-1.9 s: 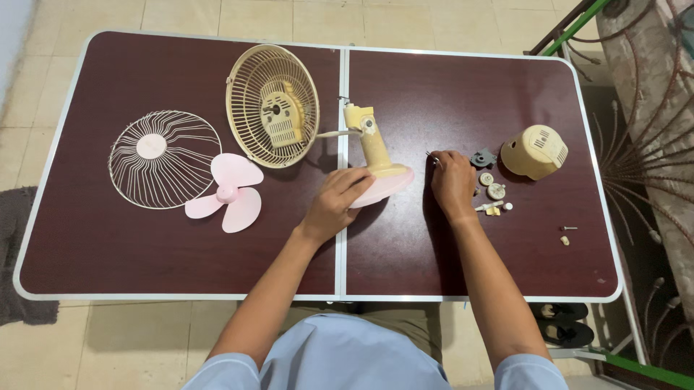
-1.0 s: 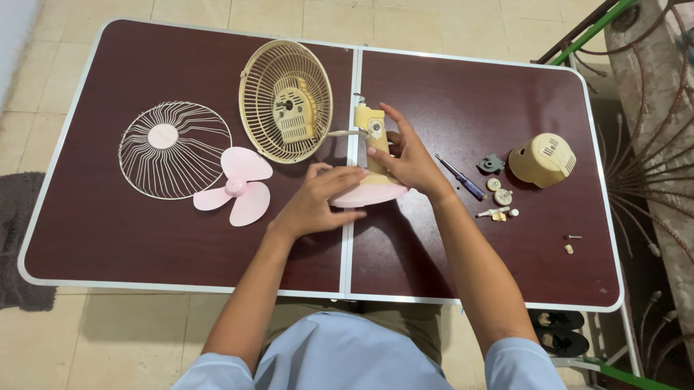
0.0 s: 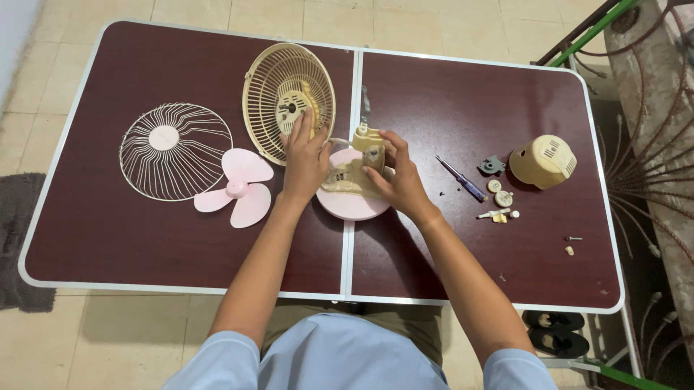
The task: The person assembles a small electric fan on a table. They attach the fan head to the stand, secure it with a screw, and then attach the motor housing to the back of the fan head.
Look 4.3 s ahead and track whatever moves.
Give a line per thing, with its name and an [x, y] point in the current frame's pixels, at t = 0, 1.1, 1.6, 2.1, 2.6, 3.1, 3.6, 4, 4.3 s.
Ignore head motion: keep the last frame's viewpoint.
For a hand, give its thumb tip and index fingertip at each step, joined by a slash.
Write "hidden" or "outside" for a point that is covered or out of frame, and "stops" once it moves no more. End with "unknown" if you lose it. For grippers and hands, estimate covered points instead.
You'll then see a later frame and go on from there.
cream fan stand with pink base: [360, 177] [380, 183] stops
cream fan head with rear grille: [290, 105] [307, 112] stops
white plastic crank gear with shaft: [503, 198] [503, 198] [510, 194] [518, 190] [525, 186] [478, 169] [436, 156] [426, 141] [415, 135]
left hand: [331, 146]/[330, 127] [355, 161]/[354, 120] [440, 198]/[464, 170] [466, 220]/[497, 198] [455, 178]/[468, 153] [392, 143]/[380, 135] [381, 148]/[384, 146] [379, 149]/[383, 143] [379, 150]/[387, 125]
right hand: [365, 170]/[383, 135] [402, 185]/[411, 162] [484, 183]/[491, 171] [509, 198]/[511, 192] [526, 179]/[531, 175] [482, 165]/[479, 159] [441, 148]/[434, 148] [432, 134]/[417, 136] [422, 121]/[409, 131]

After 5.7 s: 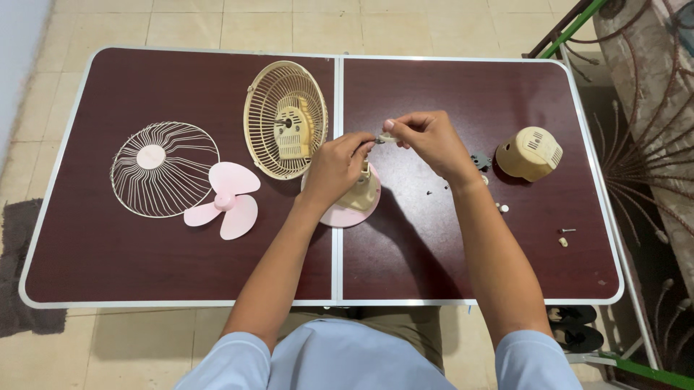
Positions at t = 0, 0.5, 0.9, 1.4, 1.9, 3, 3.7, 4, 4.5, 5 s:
white plastic crank gear with shaft: [387, 136] [374, 127] [363, 117] [357, 114] [365, 119] [346, 116] [337, 120] [338, 119] stops
left hand: [372, 146]/[373, 140] [360, 141]/[366, 121] [355, 134]/[358, 119] [357, 139]/[351, 109] [356, 138]/[359, 117] [354, 133]/[350, 117] [346, 135]/[331, 116] stops
right hand: [387, 125]/[387, 132] [369, 118]/[376, 121] [370, 108]/[355, 102] [365, 109]/[353, 102] [369, 120]/[366, 113] [352, 109]/[348, 104] [344, 117]/[336, 110] [348, 117]/[338, 108] stops

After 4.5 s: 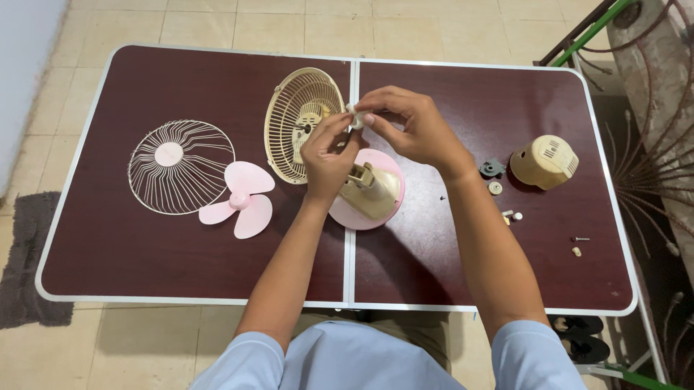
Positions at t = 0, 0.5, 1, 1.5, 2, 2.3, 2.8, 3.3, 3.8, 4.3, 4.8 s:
cream fan stand with pink base: [368, 192] [366, 192] [367, 193] [369, 194] [393, 187] [391, 196] [381, 204] [375, 209] [378, 205] stops
white plastic crank gear with shaft: [357, 119] [358, 119] [359, 123] [367, 122] [340, 116] [327, 128] [320, 131] [305, 142] stops
left hand: [357, 135]/[354, 118] [361, 135]/[354, 119] [362, 134]/[354, 119] [365, 139]/[362, 131] [348, 129]/[337, 118] [335, 138]/[331, 131] [327, 142]/[319, 136] [314, 153]/[306, 150] [315, 150]/[307, 152] [317, 149]/[309, 150] [319, 147]/[311, 147]
right hand: [366, 120]/[358, 108] [365, 118]/[360, 110] [363, 125]/[361, 114] [386, 172]/[397, 150] [416, 181]/[420, 154] [408, 190]/[417, 173] [394, 202]/[406, 192] [373, 230]/[407, 203] [392, 233]/[411, 210] [451, 205]/[457, 205] [459, 196]/[459, 188]

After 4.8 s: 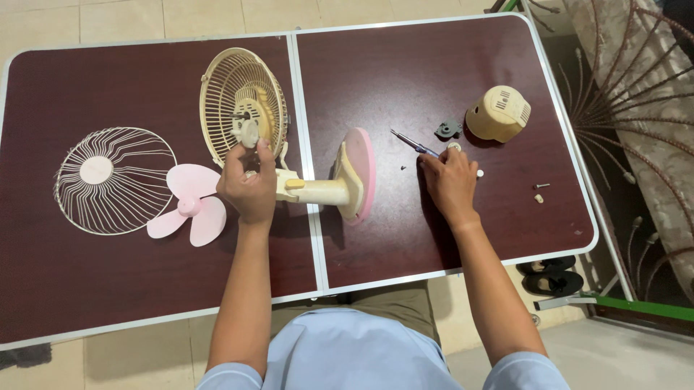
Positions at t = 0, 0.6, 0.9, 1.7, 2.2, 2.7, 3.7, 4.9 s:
small black screw: [413, 165] [407, 169] [404, 171] [381, 150] [281, 144] [265, 139] [263, 140] [262, 143]
right hand: [423, 166]/[422, 159] [413, 174]/[413, 167] [402, 173]/[404, 168] [389, 152]/[380, 138] [290, 138]/[283, 132] [275, 139]/[268, 137] stops

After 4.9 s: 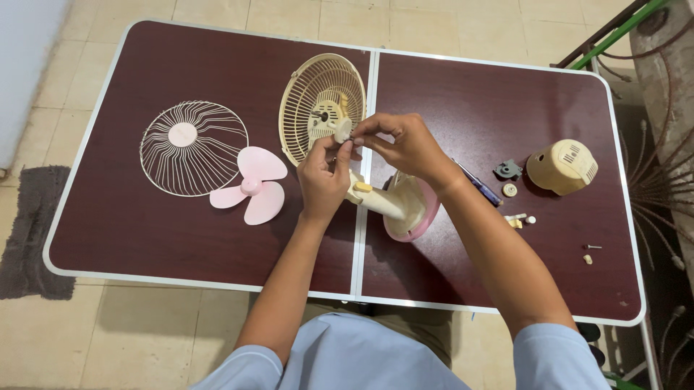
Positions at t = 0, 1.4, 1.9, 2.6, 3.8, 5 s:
blue-handled screwdriver: [479, 185] [479, 185] [481, 183] [479, 154] [405, 154] [405, 155]
right hand: [359, 141]/[354, 133] [466, 140]/[468, 134] [486, 194]/[490, 188] [486, 164]/[488, 151] [406, 163]/[407, 150] [404, 168]/[411, 151]

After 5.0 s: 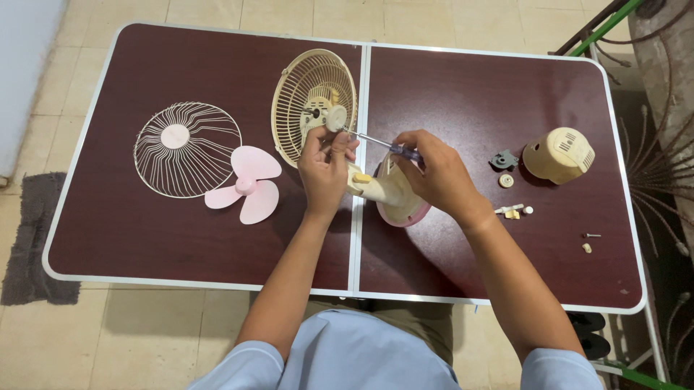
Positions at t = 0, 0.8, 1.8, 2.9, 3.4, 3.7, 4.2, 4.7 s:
right hand: [394, 160]/[400, 143] [388, 159]/[399, 148] [383, 163]/[394, 146] [386, 156]/[388, 147] stops

